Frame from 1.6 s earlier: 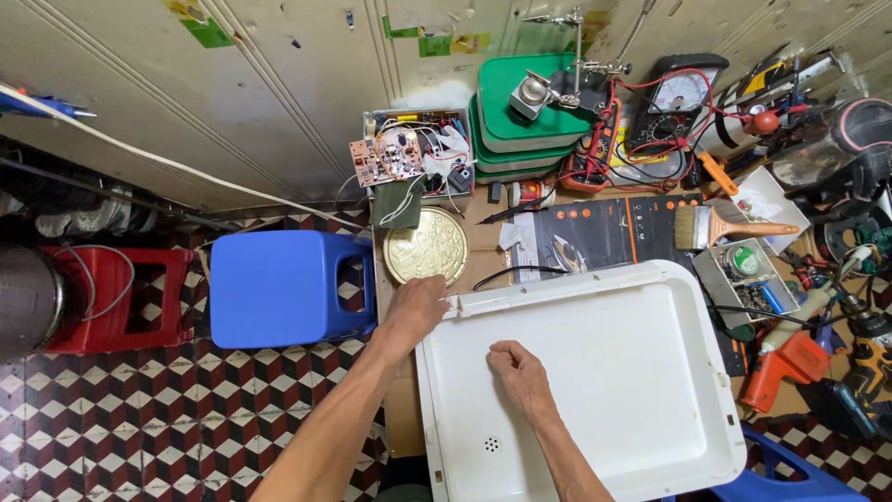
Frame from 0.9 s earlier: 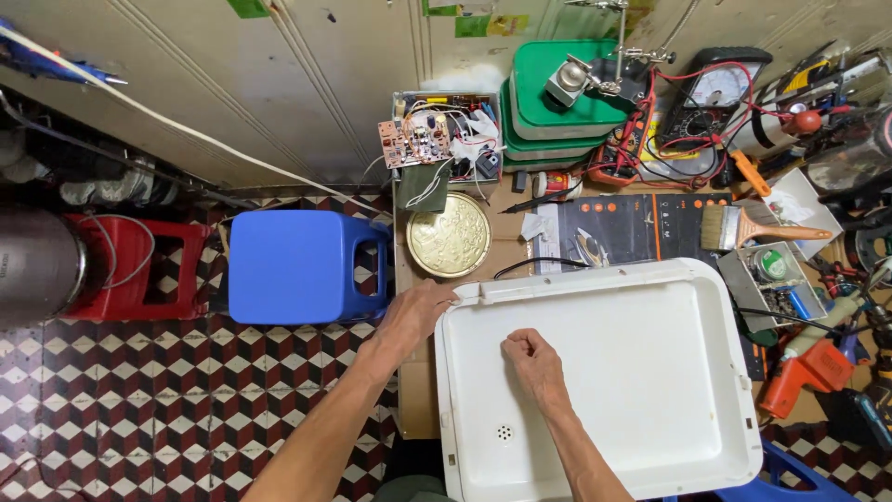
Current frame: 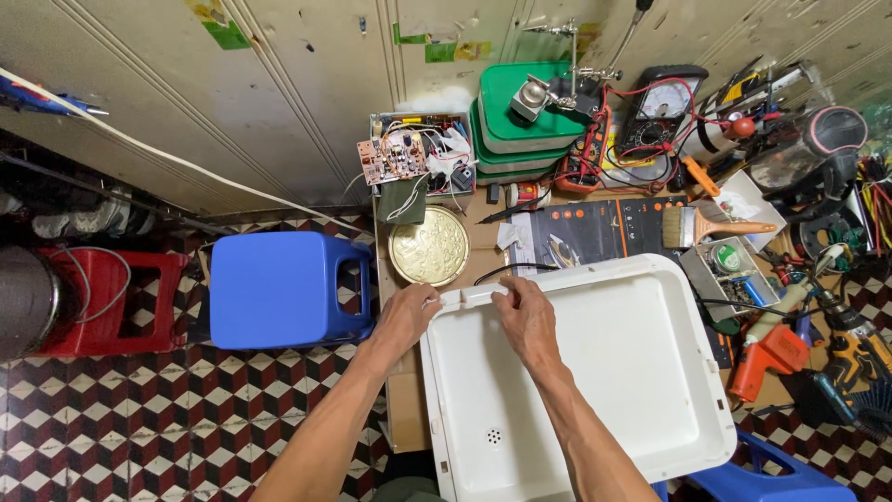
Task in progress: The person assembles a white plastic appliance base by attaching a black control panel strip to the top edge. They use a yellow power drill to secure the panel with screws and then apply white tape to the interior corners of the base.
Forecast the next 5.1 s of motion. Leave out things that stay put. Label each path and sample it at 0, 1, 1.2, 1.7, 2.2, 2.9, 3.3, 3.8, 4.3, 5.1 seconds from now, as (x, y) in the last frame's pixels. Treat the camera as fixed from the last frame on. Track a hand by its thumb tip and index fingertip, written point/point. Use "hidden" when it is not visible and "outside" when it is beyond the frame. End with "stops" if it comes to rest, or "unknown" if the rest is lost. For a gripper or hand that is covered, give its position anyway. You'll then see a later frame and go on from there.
small white tissue wad: (433, 300) (428, 333) (433, 311) (426, 368) (428, 359) (430, 396) (432, 418) (439, 416) (430, 426) (437, 472)
left hand: (438, 305)/(433, 299) (429, 335)/(426, 329) (433, 314)/(431, 306) (429, 368)/(425, 361) (428, 365)/(425, 356) (437, 417)/(435, 404) (448, 430)/(437, 414) (441, 432)/(436, 417) (442, 447)/(438, 438) (444, 482)/(444, 466)
right hand: (496, 294)/(506, 278) (504, 294)/(513, 283) (502, 295)/(511, 285) (500, 297)/(508, 290) (499, 294)/(508, 287) (496, 293)/(506, 288) (498, 294)/(507, 289) (498, 295)/(508, 288) (499, 294)/(509, 288) (525, 368)/(526, 348)

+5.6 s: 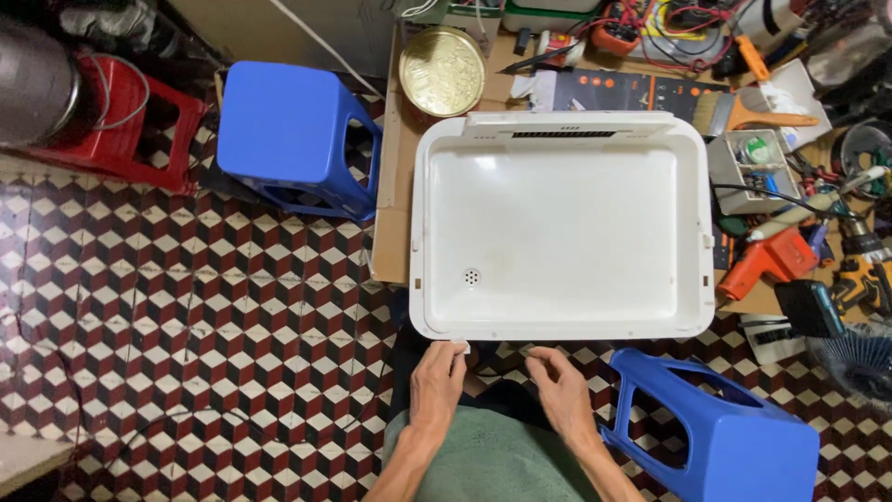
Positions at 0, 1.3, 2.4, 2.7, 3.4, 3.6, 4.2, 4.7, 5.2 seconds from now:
small white tissue wad: (463, 349) (526, 297) (516, 259) (555, 311) (613, 292) (628, 287) (673, 272) (694, 254) (691, 284)
left hand: (460, 355)/(459, 345) (441, 311)/(426, 283) (437, 316)/(415, 296) (436, 326)/(419, 334) (522, 341)/(548, 315) (510, 337)/(537, 313) (682, 274)/(680, 261) (694, 259)/(688, 255) (692, 284)/(691, 279)
right hand: (530, 361)/(529, 356) (522, 298)/(523, 304) (520, 260)/(523, 260) (556, 315)/(557, 315) (613, 328)/(613, 331) (663, 322)/(662, 326) (667, 282)/(663, 282) (735, 299)/(730, 299) (723, 290)/(715, 289)

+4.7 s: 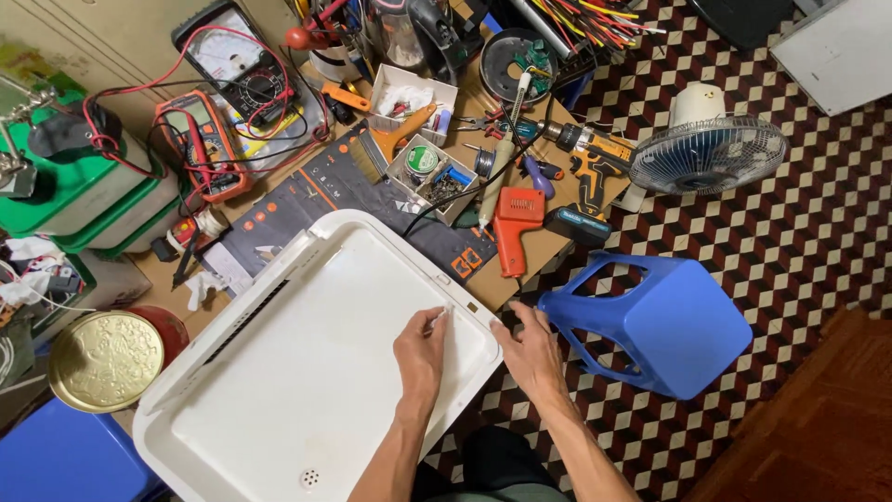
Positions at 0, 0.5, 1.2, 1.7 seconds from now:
small white tissue wad: (445, 311) (470, 326) (446, 327) (524, 336)
left hand: (446, 319)/(443, 313) (470, 327)/(468, 321) (446, 326)/(447, 331) (510, 356)/(515, 345)
right hand: (502, 323)/(508, 312) (489, 321)/(495, 307) (506, 338)/(509, 325) (529, 351)/(524, 332)

